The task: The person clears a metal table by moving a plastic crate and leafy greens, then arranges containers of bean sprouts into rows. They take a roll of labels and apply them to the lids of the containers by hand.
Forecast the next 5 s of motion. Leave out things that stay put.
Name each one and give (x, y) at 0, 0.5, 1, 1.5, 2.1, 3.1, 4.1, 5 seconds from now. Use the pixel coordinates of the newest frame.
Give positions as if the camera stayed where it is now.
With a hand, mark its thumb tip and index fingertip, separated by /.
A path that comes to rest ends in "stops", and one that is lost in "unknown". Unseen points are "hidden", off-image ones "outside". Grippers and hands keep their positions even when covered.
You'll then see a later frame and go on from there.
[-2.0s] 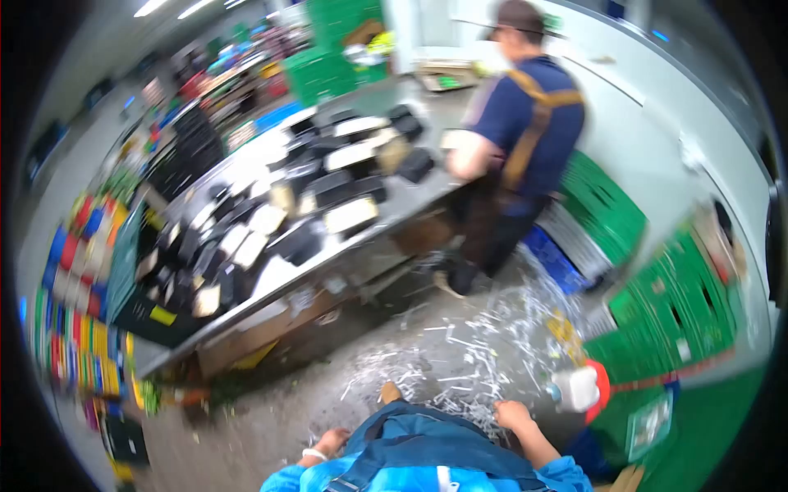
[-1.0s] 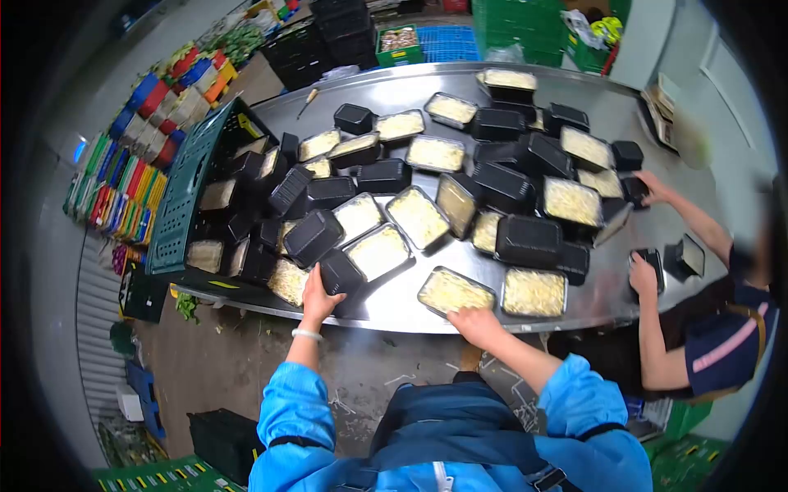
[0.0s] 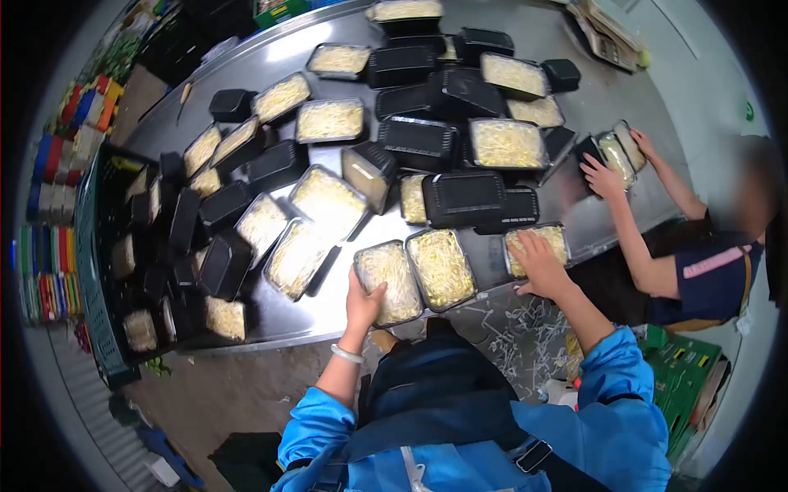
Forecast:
black tray of bean sprouts: (441, 268) (428, 253) (423, 276) stops
black tray of bean sprouts: (388, 283) (369, 289) stops
black tray of bean sprouts: (536, 248) (499, 250) (498, 256) (482, 265) stops
black tray of bean sprouts: (517, 207) (517, 207) (512, 208) (520, 234) (520, 234) (555, 218) stops
black tray of bean sprouts: (464, 198) (464, 198) (464, 198) (464, 198) (490, 205) (513, 233) (521, 244) (520, 244)
black tray of bean sprouts: (414, 198) (414, 198) (414, 198) (414, 198) (414, 198) (439, 194) (446, 206) (446, 206)
left hand: (384, 284)/(358, 265) (462, 295)/(465, 264) (493, 296)/(515, 279) (466, 282)/(472, 274) (490, 213)/(471, 180) (455, 225)/(456, 215) (251, 338)/(234, 322) (154, 352)/(163, 340)
right hand: (522, 282)/(513, 243) (471, 267)/(472, 263) (524, 232)/(525, 193) (544, 230)/(536, 228) (508, 242)/(533, 204) (548, 243)/(537, 235) (471, 239)/(470, 217) (100, 293)/(98, 285)

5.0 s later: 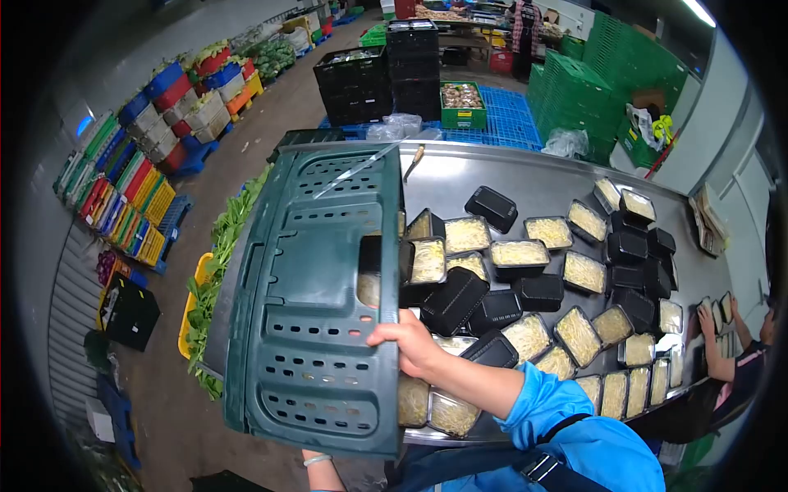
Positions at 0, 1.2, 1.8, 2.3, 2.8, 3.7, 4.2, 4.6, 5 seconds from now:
dark green folding crate: (323, 295) (467, 262) (374, 281) (340, 293) (214, 330) (177, 473) outside outside outside
left hand: (292, 405)/(304, 394) (388, 279)/(378, 292) (283, 349)/(291, 357) (239, 399)/(250, 398) (207, 451)/(215, 441) outside outside outside outside
right hand: (372, 336)/(361, 320) (573, 296)/(560, 300) (509, 287)/(495, 294) (442, 299)/(431, 304) (197, 323)/(208, 322) (146, 486)/(141, 486) outside outside/(166, 490) outside

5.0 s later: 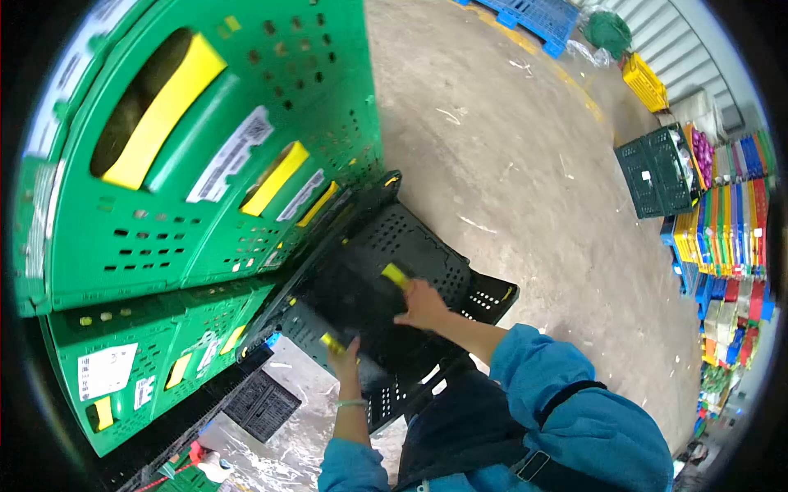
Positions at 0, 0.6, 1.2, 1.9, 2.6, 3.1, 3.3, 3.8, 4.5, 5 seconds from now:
dark green folding crate: (376, 301) (409, 295) (424, 343) hidden hidden hidden hidden hidden hidden hidden
bunch of leafy greens: (590, 439) (590, 439) (590, 439) (590, 439) (594, 444) (592, 454) (590, 475) outside hidden hidden
left hand: (356, 340)/(333, 336) (330, 295)/(309, 278) (413, 377)/(417, 357) (540, 471)/(536, 477) (575, 433)/(575, 434) (571, 435)/(569, 435) (586, 439)/(582, 445) outside outside outside
right hand: (398, 321)/(408, 288) (378, 331)/(375, 323) (499, 488)/(497, 485) (519, 480)/(518, 482) (587, 446)/(586, 453) (585, 452)/(585, 457) (597, 464)/(600, 463) outside outside outside

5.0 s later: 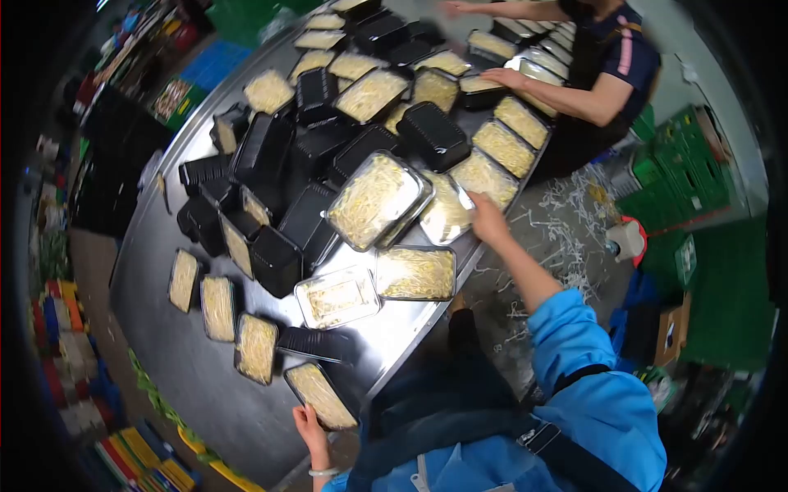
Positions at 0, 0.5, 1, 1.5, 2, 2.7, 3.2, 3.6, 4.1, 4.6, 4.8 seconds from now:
black tray of bean sprouts: (443, 209) (448, 205) (448, 205) (448, 205) (459, 216) (484, 175) stops
black tray of bean sprouts: (321, 395) (337, 395) (305, 390) stops
black tray of bean sprouts: (316, 344) (316, 344) (313, 348) (334, 366) (341, 343) stops
black tray of bean sprouts: (373, 199) (373, 199) (373, 199) (373, 199) (366, 221) (423, 191) (424, 157) (417, 136) (444, 100) (447, 99) (426, 114)
black tray of bean sprouts: (435, 90) (435, 90) (435, 90) (435, 90) (435, 90) (442, 85) (468, 89) (474, 74) stops
black tray of bean sprouts: (433, 134) (433, 134) (433, 134) (433, 134) (433, 134) (433, 134) (433, 134) (424, 112) (450, 90) (462, 81) (463, 80)
black tray of bean sprouts: hidden hidden hidden hidden hidden hidden hidden hidden (425, 113) (435, 114) (440, 108)
left hand: (306, 405)/(310, 413) (337, 414)/(348, 417) (311, 393)/(296, 400) (365, 354)/(346, 346) (397, 233)/(384, 202) (442, 212)/(442, 205) (447, 175)/(446, 165) (438, 153)/(435, 148) (456, 120)/(450, 115) (450, 101)/(442, 102) (434, 104)/(424, 96)
right hand: (471, 211)/(468, 193) (438, 289)/(437, 262) (355, 335)/(353, 331) (446, 272)/(444, 266) (484, 258)/(468, 240) (467, 97)/(467, 83) (506, 90)/(505, 91) (449, 104)/(443, 83) (459, 106)/(451, 93) (454, 98)/(451, 96) (472, 91)/(464, 86)

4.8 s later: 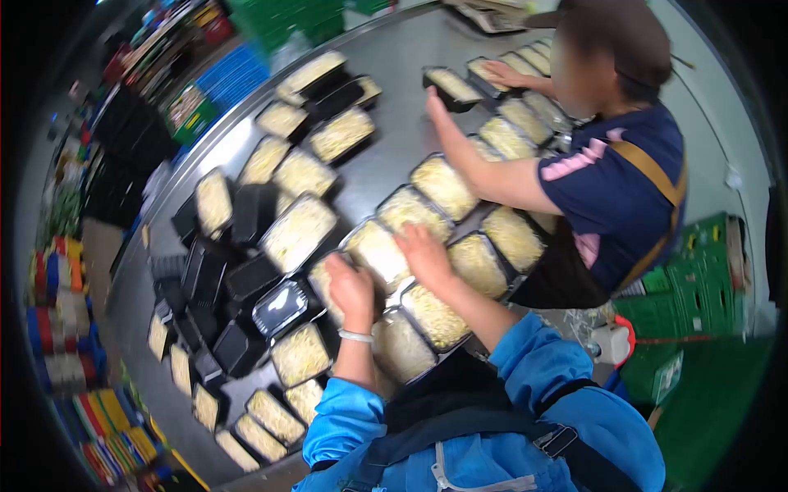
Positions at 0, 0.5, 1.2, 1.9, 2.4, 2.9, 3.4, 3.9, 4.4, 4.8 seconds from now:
cream plastic basket: outside outside outside outside outside outside outside outside (631, 92) (663, 157)
sheets of green labels: outside outside outside outside outside outside outside outside (632, 95) (675, 161)
left hand: (353, 267)/(341, 259) (350, 258)/(328, 239) (628, 349)/(630, 341) (658, 256)/(662, 250) (658, 199)/(655, 193) (621, 82)/(615, 84) outside (523, 1)/(520, 2) (636, 108)/(627, 105) (659, 172)/(654, 169)
right hand: (408, 250)/(401, 240) (519, 390)/(519, 377) unknown

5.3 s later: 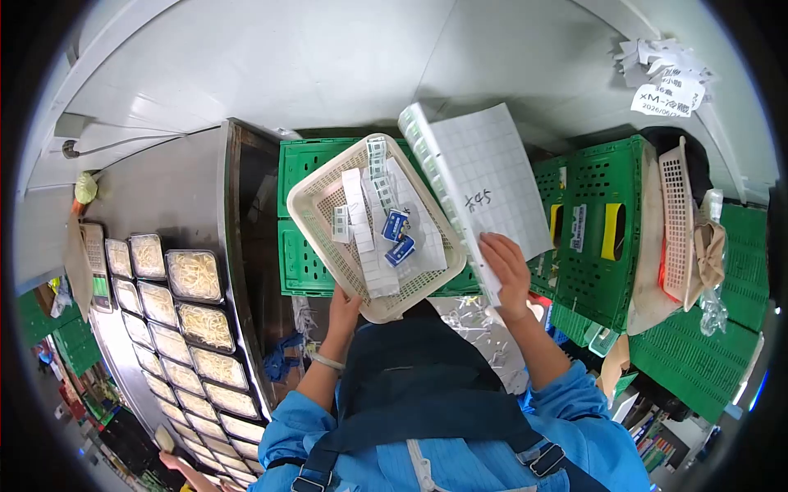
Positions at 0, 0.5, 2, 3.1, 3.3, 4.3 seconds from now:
sheets of green labels: (474, 197) (458, 210) (444, 211) (434, 209) (433, 212) (429, 218)
white label strip: (357, 209) (357, 209) (358, 185) (360, 192) (371, 244) (371, 275)
left hand: (359, 298)/(349, 277) (361, 241)/(355, 220) (371, 210)/(368, 203) (350, 195)/(349, 191) (372, 284)/(375, 278) (385, 194)/(378, 181)
right hand: (486, 268)/(486, 243) (462, 269)/(463, 256) (444, 269)/(445, 253) (432, 266)/(432, 253) (436, 273)/(436, 259) (428, 280)/(429, 266)

